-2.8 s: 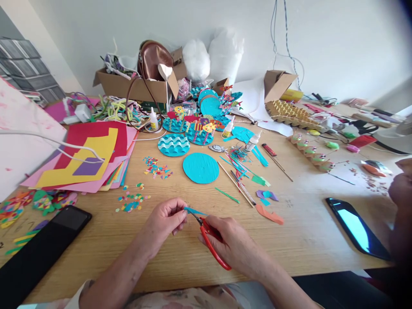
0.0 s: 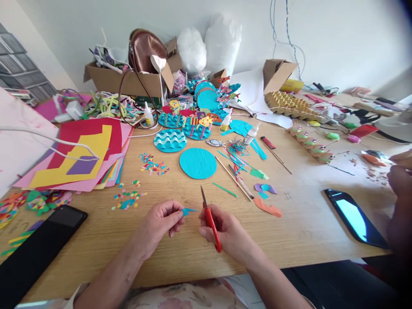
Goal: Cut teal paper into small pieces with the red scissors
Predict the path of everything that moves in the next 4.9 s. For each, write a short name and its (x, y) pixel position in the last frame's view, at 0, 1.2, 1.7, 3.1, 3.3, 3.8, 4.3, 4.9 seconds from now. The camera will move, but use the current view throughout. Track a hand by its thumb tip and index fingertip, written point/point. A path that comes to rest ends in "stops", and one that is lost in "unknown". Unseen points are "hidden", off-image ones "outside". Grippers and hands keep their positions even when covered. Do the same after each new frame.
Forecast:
red scissors: (210, 221) (204, 231) (203, 236) (203, 236) (205, 220) (195, 212) (198, 208) (198, 207)
small teal paper piece: (185, 212) (177, 210) (178, 211) (175, 212) (177, 212) (184, 212) stops
left hand: (187, 212)/(184, 218) (178, 210)/(176, 217) (178, 213)/(177, 221) (176, 212)/(176, 219) (179, 214)/(178, 219) (183, 218)/(182, 226) (183, 213)/(180, 222) (181, 215)/(179, 224)
right hand: (198, 229)/(202, 225) (195, 228)/(204, 234) (196, 232)/(205, 239) (194, 234)/(204, 242) (194, 228)/(197, 223) (186, 219)/(188, 212) (182, 216)/(190, 208) (189, 213)/(189, 207)

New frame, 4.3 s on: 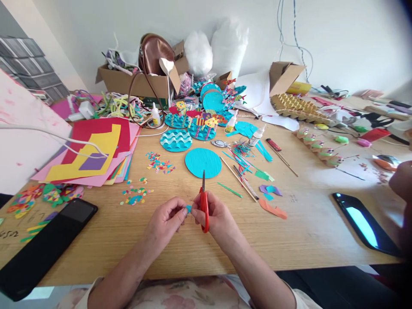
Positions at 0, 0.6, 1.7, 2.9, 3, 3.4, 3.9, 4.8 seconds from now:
red scissors: (204, 205) (204, 204) (209, 241) (214, 238) (217, 229) (202, 208) (211, 202) (207, 231)
left hand: (189, 210)/(187, 218) (187, 211)/(186, 220) (187, 206)/(186, 215) (196, 208)/(197, 215) (196, 209)/(196, 215) (196, 218)/(200, 222) (194, 210)/(194, 215) (187, 206)/(185, 214)
right hand: (189, 212)/(196, 205) (195, 210)/(195, 204) (199, 236)/(206, 246) (205, 231)/(212, 246) (205, 228)/(210, 233) (202, 212)/(202, 212) (196, 205)/(203, 202) (198, 224)/(203, 237)

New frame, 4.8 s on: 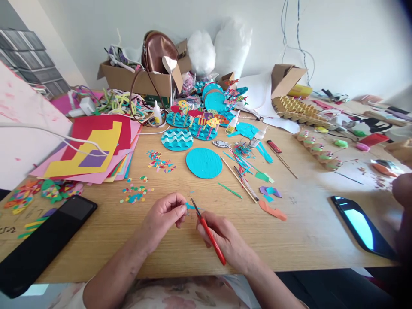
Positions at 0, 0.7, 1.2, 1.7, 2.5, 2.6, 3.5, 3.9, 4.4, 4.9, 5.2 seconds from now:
red scissors: (208, 231) (209, 239) (208, 238) (209, 215) (209, 200) (208, 201) (212, 232) stops
small teal paper piece: (189, 205) (191, 207) (191, 207) (191, 213) (194, 205) (193, 205) (190, 206) stops
left hand: (188, 206)/(186, 213) (190, 208)/(186, 215) (190, 210)/(186, 216) (191, 216)/(190, 219) (196, 206)/(193, 212) (195, 206)/(192, 211) (190, 206)/(187, 211) (191, 208)/(188, 212) stops
right hand: (198, 224)/(203, 236) (197, 231)/(208, 244) (199, 231)/(210, 242) (199, 222)/(203, 220) (194, 203)/(201, 199) (194, 205)/(201, 200) (205, 226)/(213, 235) (207, 228)/(215, 235) (206, 227)/(214, 235) (201, 227)/(211, 236) (205, 225)/(210, 233)

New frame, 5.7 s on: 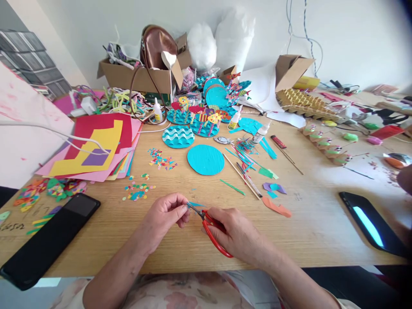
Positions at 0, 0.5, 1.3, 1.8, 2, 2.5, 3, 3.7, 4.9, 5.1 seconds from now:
red scissors: (211, 227) (214, 228) (229, 225) (232, 223) (231, 221) (229, 224) (228, 225) (227, 225) (206, 191) (205, 192)
small teal paper piece: (190, 204) (185, 203) (162, 159) hidden hidden hidden hidden hidden (194, 196) (194, 198)
left hand: (190, 206)/(188, 212) (187, 205)/(185, 208) (165, 162)/(162, 162) (164, 160)/(165, 162) (172, 166)/(176, 167) (170, 160)/(172, 163) (172, 159)/(172, 163) (168, 152)/(170, 156) (196, 193)/(198, 192) (195, 193)/(190, 196)
right hand: (207, 223)/(213, 230) (203, 222)/(213, 233) (219, 217)/(223, 233) (220, 213)/(228, 228) (216, 220)/(226, 226) (216, 223)/(226, 228) (216, 223)/(225, 230) (216, 224)/(225, 229) (197, 197)/(198, 190) (197, 198)/(197, 191)

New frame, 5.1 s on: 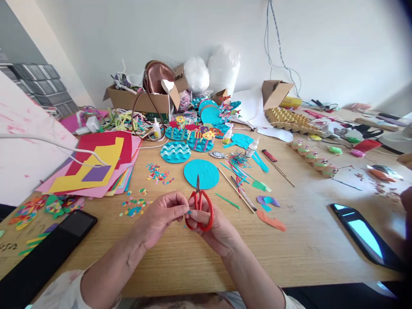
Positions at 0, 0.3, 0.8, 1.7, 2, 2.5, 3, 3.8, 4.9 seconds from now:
red scissors: (199, 206) (206, 208) (208, 207) (209, 244) (209, 243) (208, 243) (209, 243) (211, 248) (211, 214)
small teal paper piece: (189, 212) (189, 212) (191, 208) (189, 209) (189, 209) (189, 209) (190, 210) (194, 215) (196, 217)
left hand: (190, 207)/(185, 210) (191, 207)/(187, 212) (194, 213)/(191, 215) (190, 210)/(188, 215) (191, 211)/(188, 216) (190, 212)/(188, 216) (190, 213)/(189, 219) (196, 218)/(194, 223) (197, 217)/(195, 225)
right hand: (191, 212)/(192, 205) (190, 216)/(198, 206) (192, 211)/(200, 204) (200, 237)/(210, 248) (199, 236)/(209, 247) (202, 235)/(212, 246) (203, 235)/(211, 248) (201, 239)/(211, 252) (197, 219)/(203, 214)

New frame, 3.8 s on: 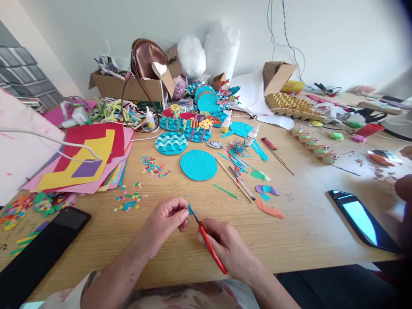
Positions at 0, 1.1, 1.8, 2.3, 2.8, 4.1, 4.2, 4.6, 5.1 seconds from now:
red scissors: (208, 240) (207, 207) (201, 211) (212, 205) (205, 204) (210, 231) (211, 235) stops
small teal paper piece: (189, 209) (191, 211) (192, 217) (191, 213) (190, 208) (186, 206) (187, 207) (190, 209) (191, 210)
right hand: (198, 232)/(208, 244) (192, 213)/(199, 207) (195, 219)/(195, 211) (195, 216)/(201, 206) (189, 210)/(197, 200) (199, 226)/(209, 236) (200, 231)/(211, 240) (200, 231)/(214, 242) (203, 231)/(216, 242)

